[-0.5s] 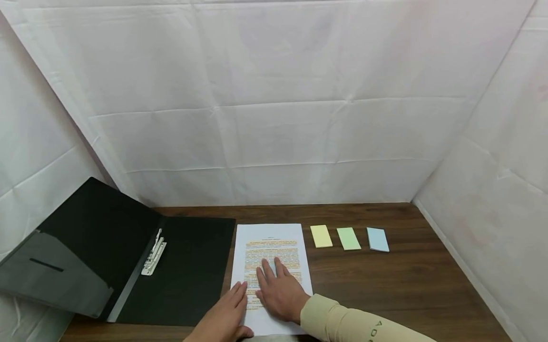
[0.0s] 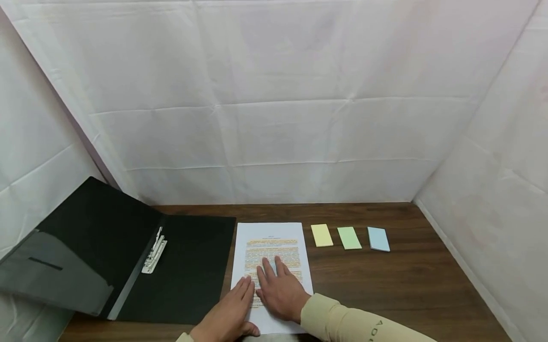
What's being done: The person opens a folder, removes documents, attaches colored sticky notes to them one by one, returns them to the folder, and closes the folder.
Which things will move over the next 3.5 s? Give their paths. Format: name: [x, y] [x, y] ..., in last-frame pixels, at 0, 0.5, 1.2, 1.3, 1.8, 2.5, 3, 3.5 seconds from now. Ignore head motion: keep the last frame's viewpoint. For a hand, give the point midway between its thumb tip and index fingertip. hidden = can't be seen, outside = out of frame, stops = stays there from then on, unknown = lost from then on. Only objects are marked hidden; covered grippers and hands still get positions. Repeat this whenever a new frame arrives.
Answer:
left hand: [262, 303] [263, 304] [263, 305] [263, 305] [264, 314] stops
right hand: [261, 276] [261, 277] [261, 277] [261, 276] [260, 275] [260, 275] [266, 270] [274, 261]

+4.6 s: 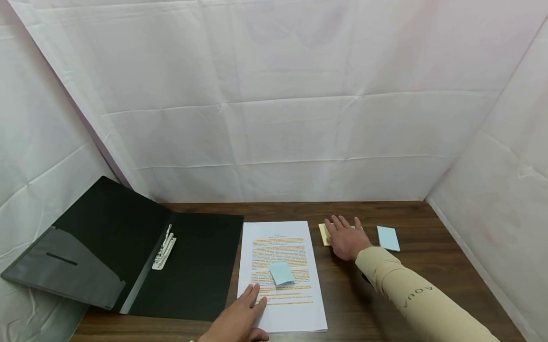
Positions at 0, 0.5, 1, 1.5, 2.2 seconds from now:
yellow sticky note pad: [325, 235] [326, 236] [329, 243] [330, 243] [315, 249]
right hand: [328, 228] [328, 231] [333, 231] [332, 227] [316, 230]

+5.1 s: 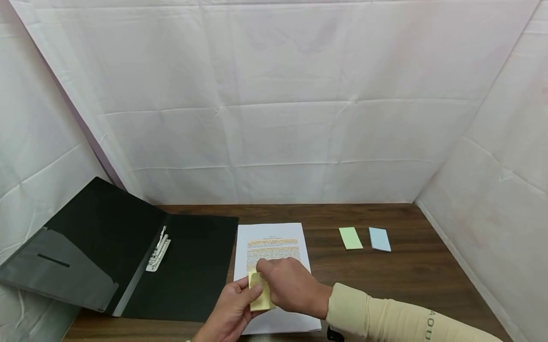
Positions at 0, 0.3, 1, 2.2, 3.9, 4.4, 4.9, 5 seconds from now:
yellow sticky note pad: [260, 294] [261, 299] [260, 300] [244, 301] hidden [125, 333] stops
single yellow sticky note: [259, 280] [259, 278] [264, 270] [283, 243] [297, 238] stops
left hand: [268, 274] [268, 281] [269, 283] [253, 287] unknown
right hand: [268, 276] [267, 272] [275, 258] [291, 235] [303, 230] stops

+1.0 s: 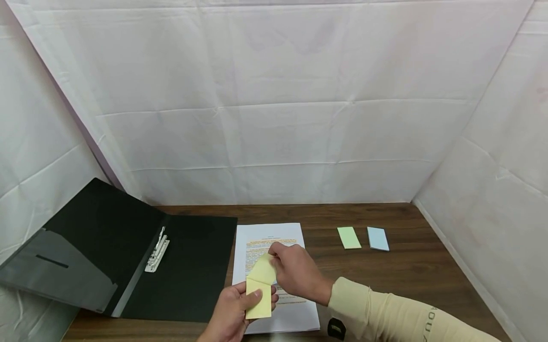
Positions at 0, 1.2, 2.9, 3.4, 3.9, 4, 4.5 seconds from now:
yellow sticky note pad: [259, 299] [243, 301] hidden [124, 333] stops
single yellow sticky note: [263, 270] [282, 242] [296, 237] [296, 237] [295, 234] [295, 233] [288, 232]
left hand: [268, 283] [252, 286] unknown
right hand: [274, 257] [290, 234] [302, 230] [302, 229] [301, 228] [301, 228] [293, 230]

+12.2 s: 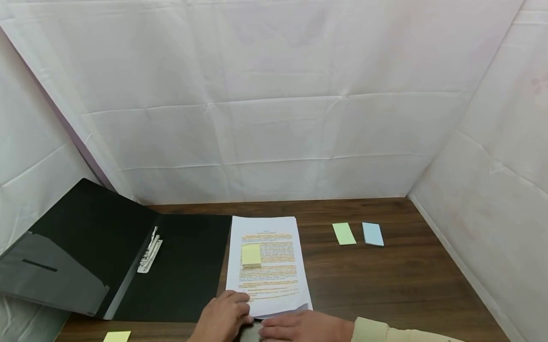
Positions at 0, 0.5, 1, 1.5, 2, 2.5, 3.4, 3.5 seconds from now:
stapled highlighted document: [267, 266] [266, 265] [249, 262] [236, 259] [233, 261] [231, 263] stops
left hand: [254, 314] [252, 301] [215, 269] [188, 279] [189, 291] [192, 301] [279, 316] [281, 320]
right hand: outside [285, 319] stops

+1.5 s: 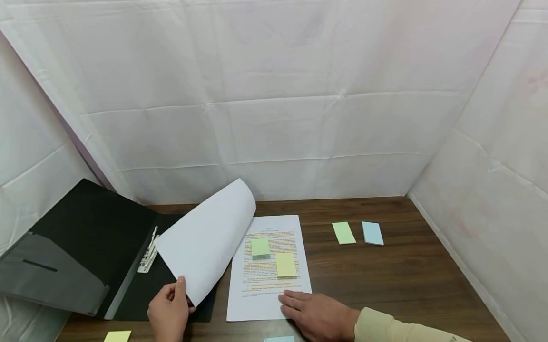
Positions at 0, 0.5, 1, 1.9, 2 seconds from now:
left hand: [189, 278] [190, 290] [194, 300] [281, 313] [283, 317]

